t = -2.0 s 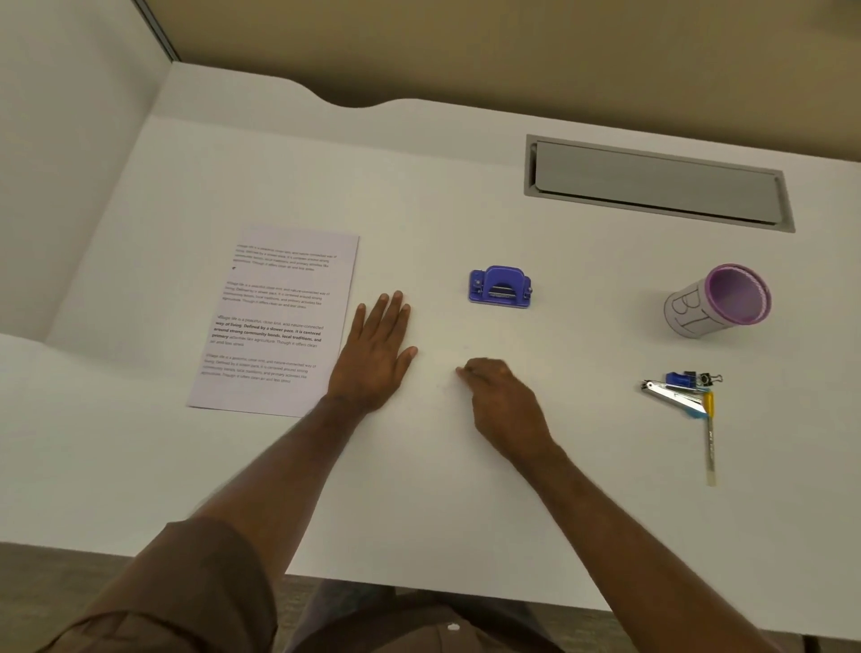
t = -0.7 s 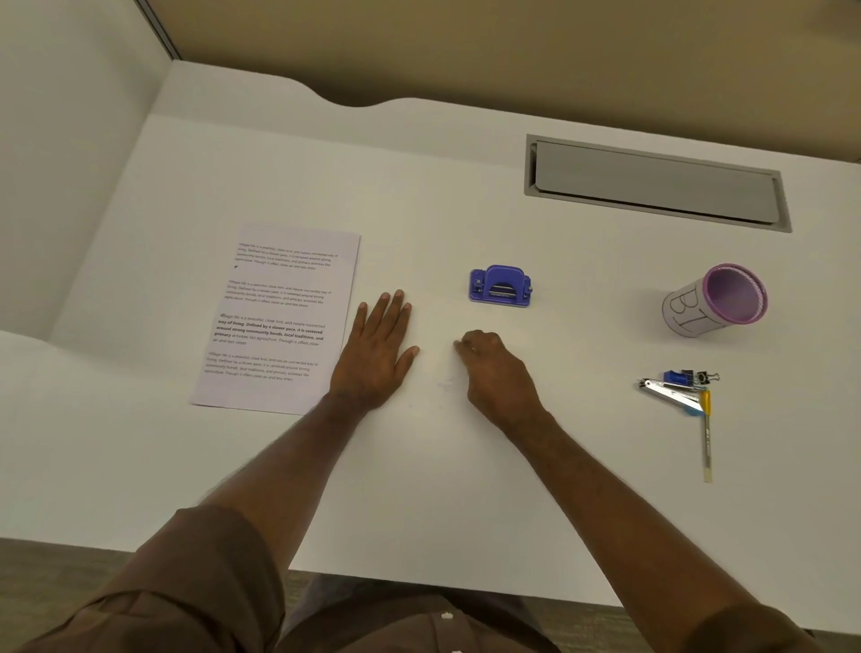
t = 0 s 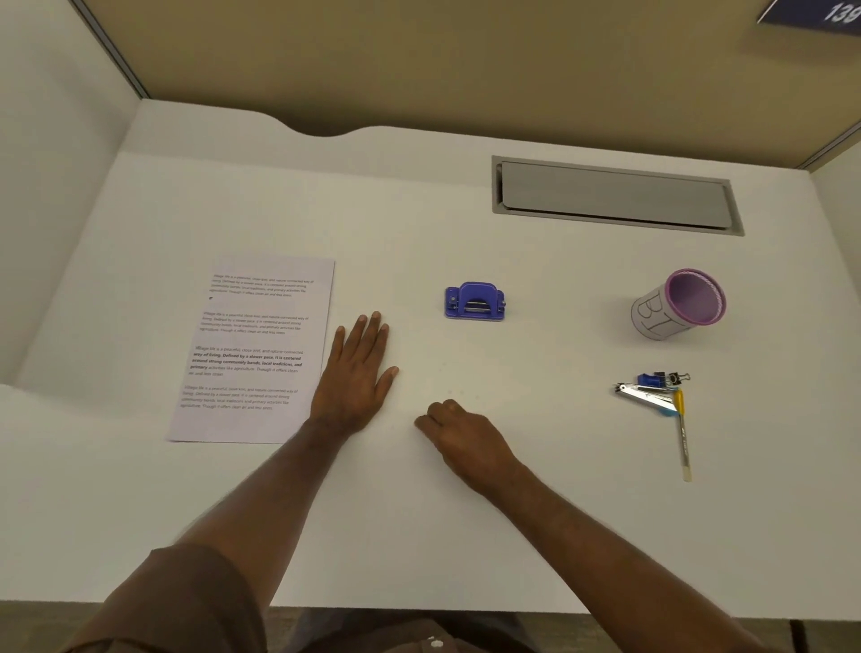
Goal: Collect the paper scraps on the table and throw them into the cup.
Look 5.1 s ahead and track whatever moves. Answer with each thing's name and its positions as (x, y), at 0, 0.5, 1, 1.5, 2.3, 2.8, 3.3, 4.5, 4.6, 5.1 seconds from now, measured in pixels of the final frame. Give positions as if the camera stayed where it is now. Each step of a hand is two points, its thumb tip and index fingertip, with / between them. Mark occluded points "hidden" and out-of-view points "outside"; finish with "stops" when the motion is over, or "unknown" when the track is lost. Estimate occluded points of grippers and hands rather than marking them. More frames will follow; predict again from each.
right hand: (457, 438)/(436, 432) (455, 402)/(462, 396) (505, 335)/(531, 329) (704, 278)/(737, 268) (693, 284)/(709, 276) (665, 265)/(654, 255) (461, 390)/(473, 357) (480, 378)/(443, 376) (468, 389)/(429, 393) (478, 379)/(444, 363)

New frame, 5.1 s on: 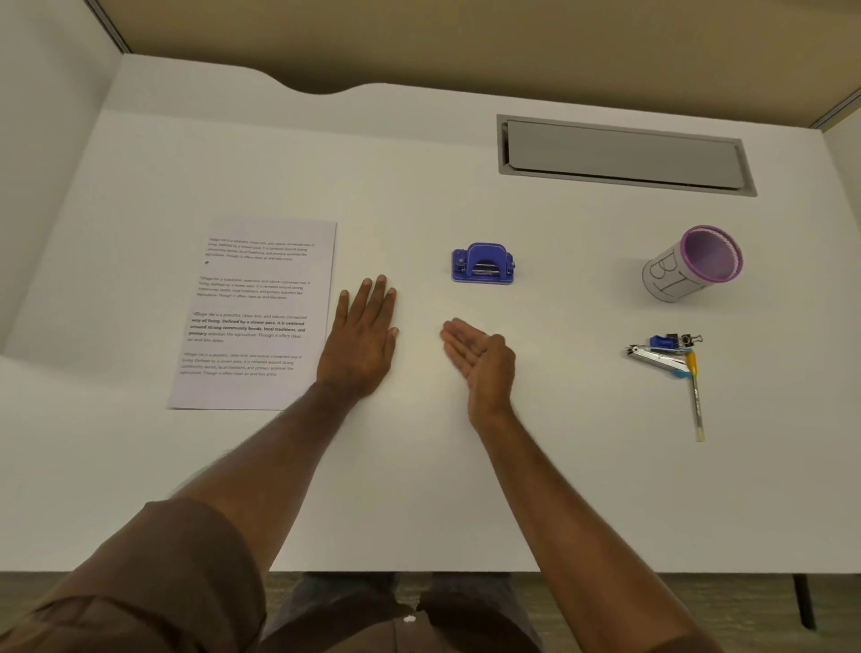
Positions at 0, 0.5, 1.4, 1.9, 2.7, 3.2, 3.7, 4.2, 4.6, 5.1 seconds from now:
right hand: (488, 342)/(453, 327) (486, 312)/(448, 305) (518, 324)/(490, 306) (478, 332)/(438, 338) (487, 345)/(455, 352) (463, 367)/(448, 350) (450, 369)/(446, 365) (455, 383)/(431, 353) (452, 350)/(441, 329) (552, 296)/(574, 297)

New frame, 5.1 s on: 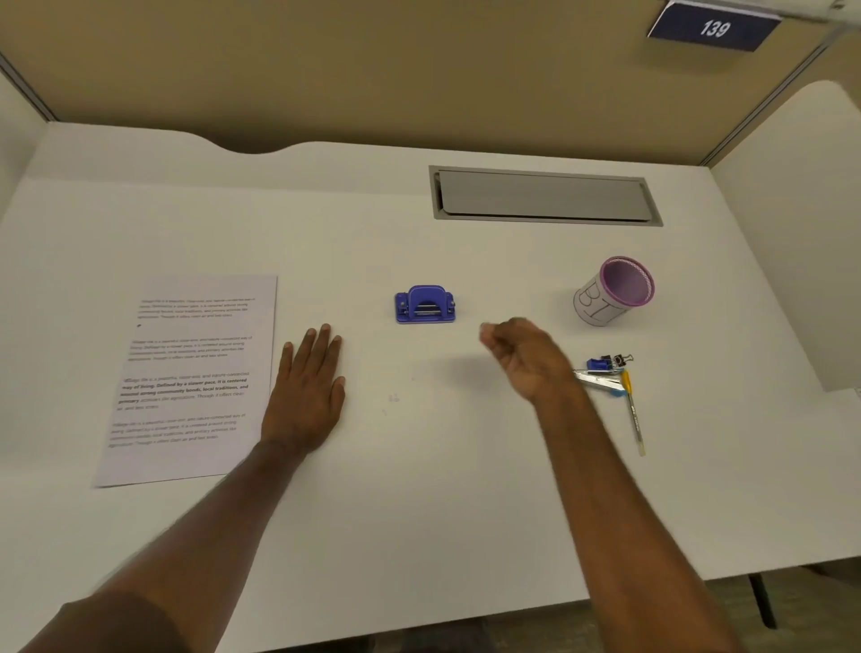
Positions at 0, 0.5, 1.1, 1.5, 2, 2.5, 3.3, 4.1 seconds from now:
right hand: (489, 332)/(509, 331) (639, 264)/(659, 256) (631, 266)/(637, 255) (496, 314)/(489, 310) (411, 410)/(409, 376) (395, 422)/(393, 393) (388, 404)/(389, 405) (476, 333)/(472, 336)

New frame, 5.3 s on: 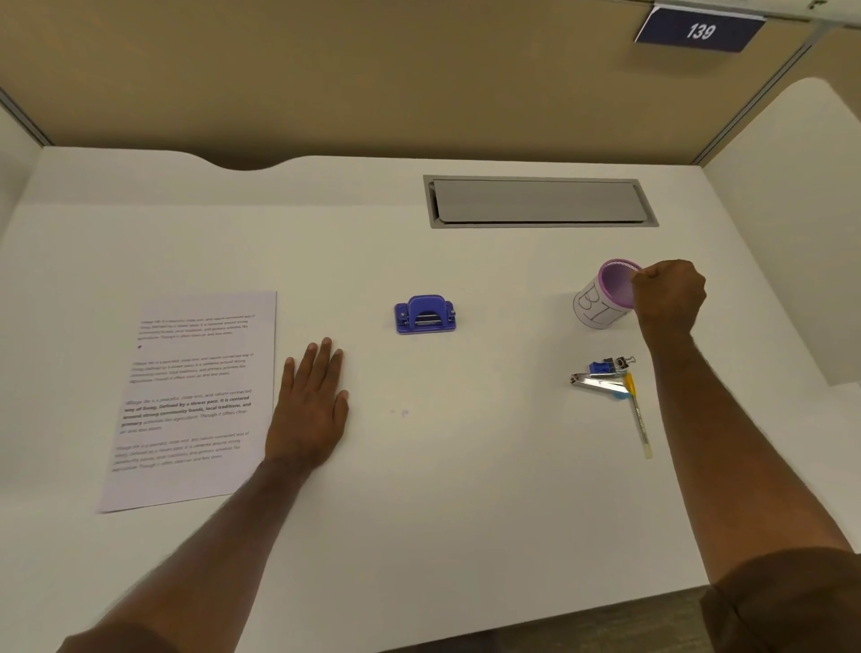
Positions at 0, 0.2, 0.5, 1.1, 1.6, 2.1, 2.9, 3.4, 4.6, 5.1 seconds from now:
right hand: (654, 278)/(650, 282) (593, 278)/(582, 275) (430, 437)/(418, 411) (413, 423)/(408, 403) (391, 411)/(387, 405) (412, 392)/(409, 400) (634, 275)/(634, 278) (645, 281)/(643, 283) (419, 390)/(418, 387) (433, 397)/(433, 400)

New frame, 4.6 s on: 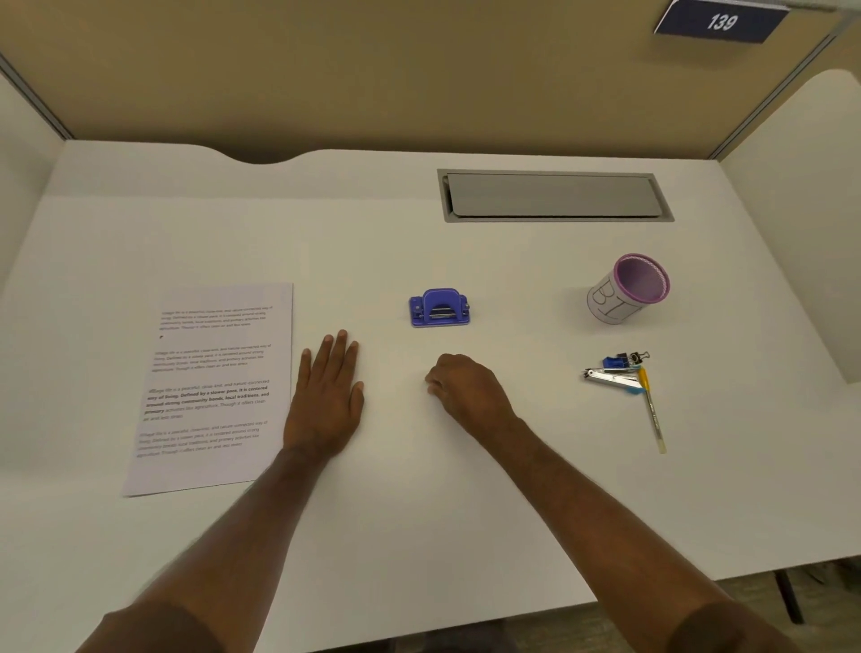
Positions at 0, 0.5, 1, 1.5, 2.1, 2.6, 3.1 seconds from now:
right hand: (433, 382)/(432, 379) (448, 389)/(447, 392) (563, 301)/(559, 303) (669, 278)/(666, 282) (537, 347)/(537, 325) (409, 438)/(401, 402) (424, 420)/(399, 430)

